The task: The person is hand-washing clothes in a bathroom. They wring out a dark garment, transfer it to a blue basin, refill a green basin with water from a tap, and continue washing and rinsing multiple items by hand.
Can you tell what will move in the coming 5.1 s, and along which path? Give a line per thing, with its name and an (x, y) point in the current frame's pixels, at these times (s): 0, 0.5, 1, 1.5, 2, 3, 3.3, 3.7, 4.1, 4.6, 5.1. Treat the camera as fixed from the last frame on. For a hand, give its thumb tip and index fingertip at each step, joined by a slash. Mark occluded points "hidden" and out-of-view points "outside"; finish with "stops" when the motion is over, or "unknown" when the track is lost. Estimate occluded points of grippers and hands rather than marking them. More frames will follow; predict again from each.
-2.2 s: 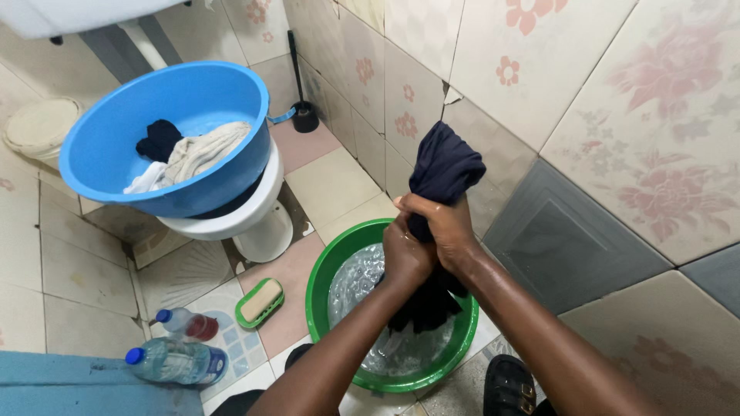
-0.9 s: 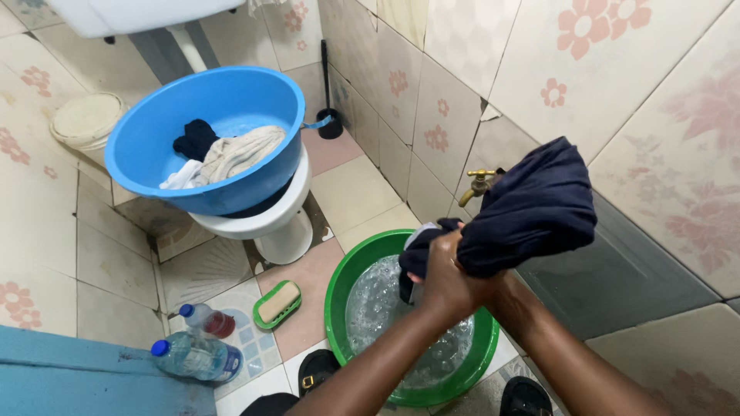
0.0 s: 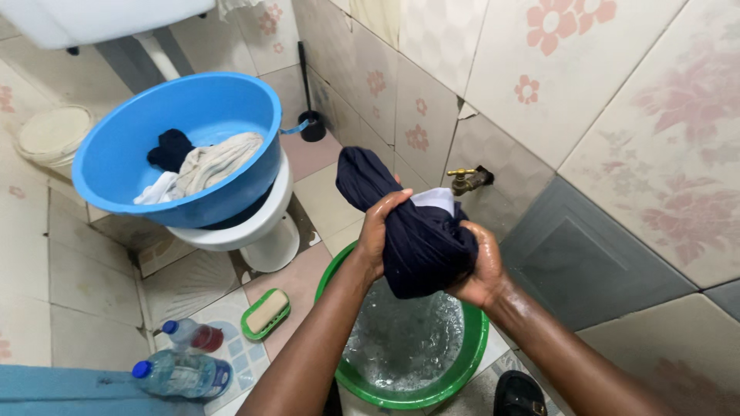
navy garment with white trim: (410, 231) (415, 231) (410, 216) (420, 201) (462, 204) (438, 177) (444, 170) (448, 166) (446, 169) (430, 165) (429, 168)
left hand: (404, 192)/(415, 194) (431, 207)/(447, 197) (432, 209)/(435, 211) (447, 228)/(433, 205) (460, 249)/(448, 217) (364, 207)/(398, 219) (393, 231)/(416, 230) (383, 207)/(416, 204) (375, 213)/(424, 205) (393, 224)/(418, 210) (396, 226)/(423, 213)
right hand: (456, 222)/(430, 228) (438, 223)/(408, 244) (457, 232)/(423, 245) (414, 281)/(409, 259) (413, 272)/(417, 259) (404, 239)/(407, 222) (405, 224)/(412, 210) (407, 219)/(417, 208) (402, 225)/(423, 200) (399, 232)/(419, 201) (402, 234)/(412, 219)

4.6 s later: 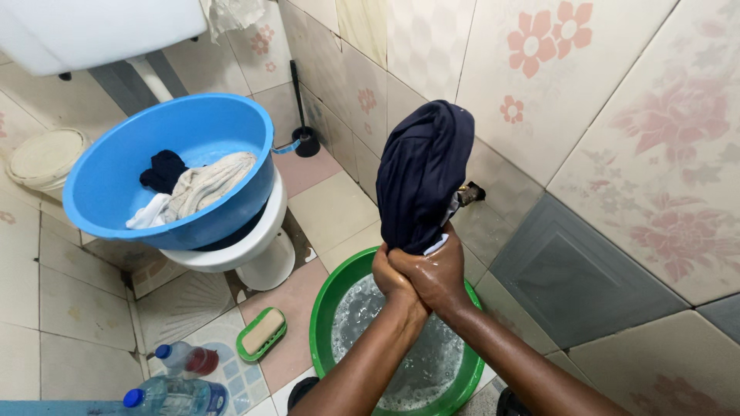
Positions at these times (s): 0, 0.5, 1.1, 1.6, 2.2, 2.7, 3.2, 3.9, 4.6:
navy garment with white trim: (422, 183) (422, 186) (416, 206) (390, 232) (216, 104) (207, 131) stops
blue plastic basin: (170, 170) (170, 170) (170, 170) (170, 170) (170, 170) (167, 161) (174, 161) (158, 148) (158, 148)
green plastic basin: (397, 333) (397, 333) (397, 333) (397, 333) (397, 333) (397, 333) (404, 334) (391, 328) (334, 308)
left hand: (388, 242)/(412, 227) (391, 244)/(417, 229) (380, 235)/(399, 239) (396, 240)/(385, 228) (197, 93)/(205, 95) (247, 210)/(232, 165) (232, 219)/(217, 169) (311, 345)/(301, 339) (215, 326)/(211, 321)
right hand: (393, 250)/(412, 219) (395, 252)/(406, 237) (394, 242)/(411, 225) (426, 221)/(424, 211) (407, 206)/(392, 212) (405, 240)/(404, 245) (477, 319)/(479, 317) (464, 322)/(478, 324) (435, 274)/(439, 272)

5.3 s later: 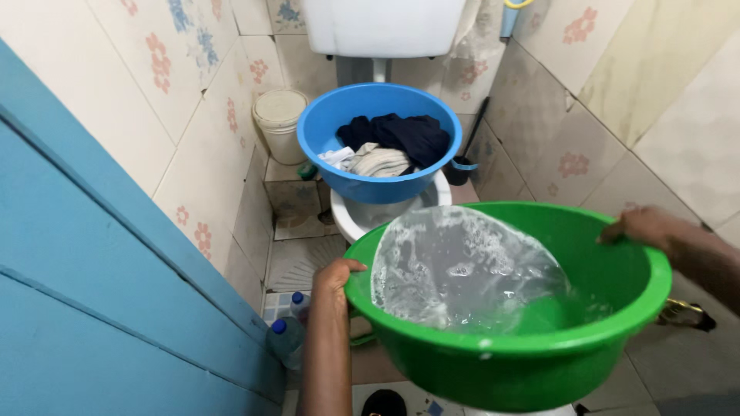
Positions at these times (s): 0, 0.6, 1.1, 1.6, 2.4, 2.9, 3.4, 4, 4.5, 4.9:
green plastic basin: (506, 300) (498, 242) (483, 201) (449, 174) (430, 144) (503, 240) (487, 330) (496, 414) (481, 413) outside
left hand: (365, 264)/(371, 260) (360, 240)/(353, 243) (356, 223)/(358, 227) (361, 182)/(357, 201) (356, 179)/(364, 178) (487, 198)/(467, 212) (587, 350)/(566, 326) outside outside outside
right hand: (604, 239)/(607, 244) (578, 154)/(582, 158) (555, 81)/(549, 96) (503, 52)/(501, 58) (615, 294)/(614, 279) (667, 351)/(637, 353) (658, 367)/(621, 393) outside (694, 335)/(712, 298) (678, 337)/(688, 298)

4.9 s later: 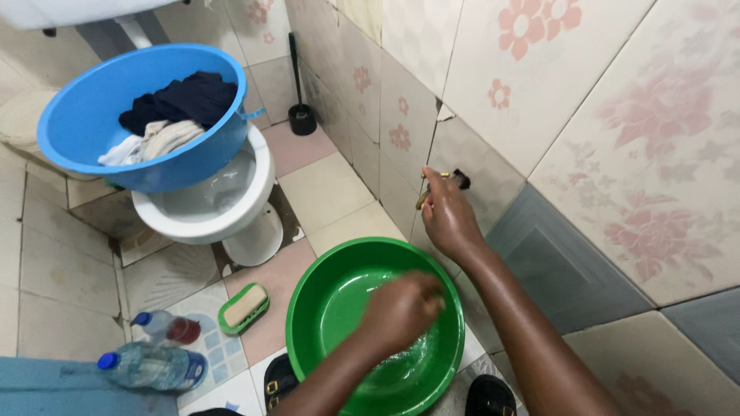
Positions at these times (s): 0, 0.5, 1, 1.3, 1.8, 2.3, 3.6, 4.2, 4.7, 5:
navy garment with white trim: (194, 98) (194, 98) (194, 98) (194, 98) (194, 98) (194, 98) (194, 98) (238, 144) (290, 214) (327, 270)
blue plastic basin: (143, 116) (143, 116) (143, 116) (143, 116) (143, 116) (143, 116) (132, 115) (168, 168) (218, 215) (278, 256)
brass tap handle: (439, 174) (437, 178) (442, 178) (442, 179) (444, 181) (442, 177) hidden (458, 181) stops
cream knit cloth: (169, 138) (169, 138) (169, 138) (169, 138) (169, 138) (169, 138) (169, 138) (217, 195) (232, 254) (284, 288)
small white cloth: (121, 151) (121, 151) (121, 151) (121, 151) (121, 151) (121, 151) (121, 151) (168, 220) (185, 237) hidden
small black cloth: (136, 114) (136, 114) (136, 114) (136, 114) (136, 114) (136, 114) (136, 114) (168, 173) (214, 183) (299, 211)
left hand: (433, 306)/(434, 299) (391, 246)/(389, 238) (382, 236)/(378, 226) (378, 236)/(375, 225) (376, 237)/(373, 226) (371, 234)/(367, 224) (119, 203)/(150, 205) (110, 223)/(118, 220) (131, 239)/(131, 215) (241, 216)/(239, 211)
right hand: (429, 206)/(428, 171) (431, 199)/(432, 190) (439, 193)/(450, 174) (439, 195)/(450, 175) (439, 197)/(451, 180) (436, 199)/(444, 196) (190, 135)/(195, 144) (270, 184)/(272, 177) (327, 292)/(334, 284) (345, 356)/(345, 361)

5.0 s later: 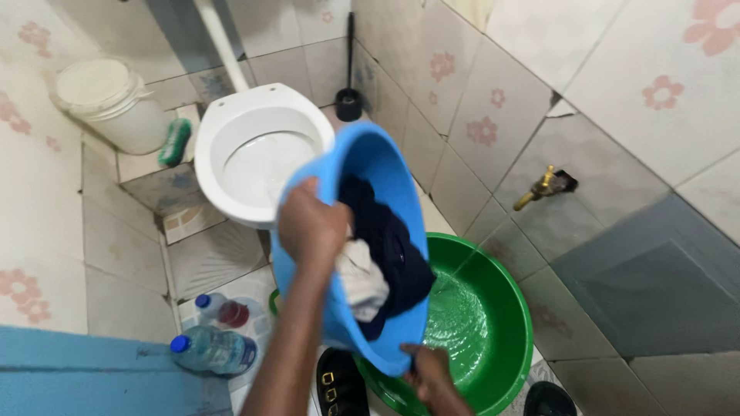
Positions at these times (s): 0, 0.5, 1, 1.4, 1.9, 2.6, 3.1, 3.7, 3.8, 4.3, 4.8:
navy garment with white trim: (395, 260) (408, 284) (421, 308) stops
blue plastic basin: (356, 246) (433, 287) (415, 236) (420, 241) (484, 295) (474, 282) (477, 289) (459, 280) (459, 281) (445, 276) (439, 236)
cream knit cloth: (361, 278) (403, 310) (451, 345) stops
left hand: (328, 204)/(324, 198) (504, 285)/(489, 282) (489, 229)/(476, 237) (416, 221)/(408, 225) (406, 240)/(408, 227) (410, 238)/(407, 231) (402, 237)/(400, 224) (401, 230)/(402, 218) (404, 225)/(403, 212) (411, 227)/(410, 219) (435, 233)/(441, 232)
right hand: (404, 346)/(403, 350) (399, 359)/(398, 362) (399, 346)/(396, 347) (445, 326)/(443, 319) (553, 200)/(555, 184) (531, 186)/(530, 190) (482, 242)/(477, 236) (382, 341)/(372, 348) (375, 284)/(362, 290) (552, 209)/(546, 200) (569, 212)/(565, 199)

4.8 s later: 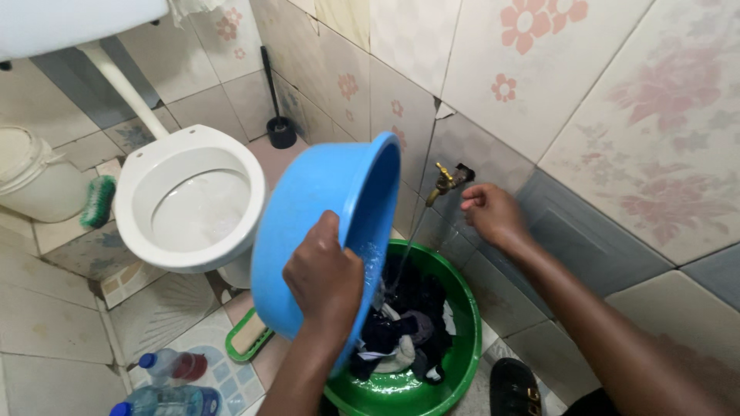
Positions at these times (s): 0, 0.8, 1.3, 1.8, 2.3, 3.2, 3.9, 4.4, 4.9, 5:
blue plastic basin: (326, 248) (329, 210) (323, 216) (307, 213) (293, 204) (185, 174) (145, 175) stops
green plastic basin: (402, 330) (402, 330) (402, 330) (402, 330) (402, 330) (402, 330) (402, 330) (402, 330) (392, 277) (395, 268)
left hand: (333, 245)/(335, 244) (334, 237)/(344, 233) (304, 234)/(310, 231) (285, 231)/(288, 227) (254, 233)/(255, 225) (162, 243)/(141, 244) (157, 258)/(175, 256) (323, 321)/(303, 321) (309, 323)/(293, 321) (313, 315)/(294, 314)
right hand: (471, 209)/(467, 197) (458, 193)/(460, 185) (455, 189)/(453, 184) (451, 189)/(445, 186) (448, 189)/(443, 184) (419, 236)/(424, 237) (413, 244)/(419, 241) (411, 262)/(410, 255) (439, 288)/(437, 287) (438, 284)/(432, 280)

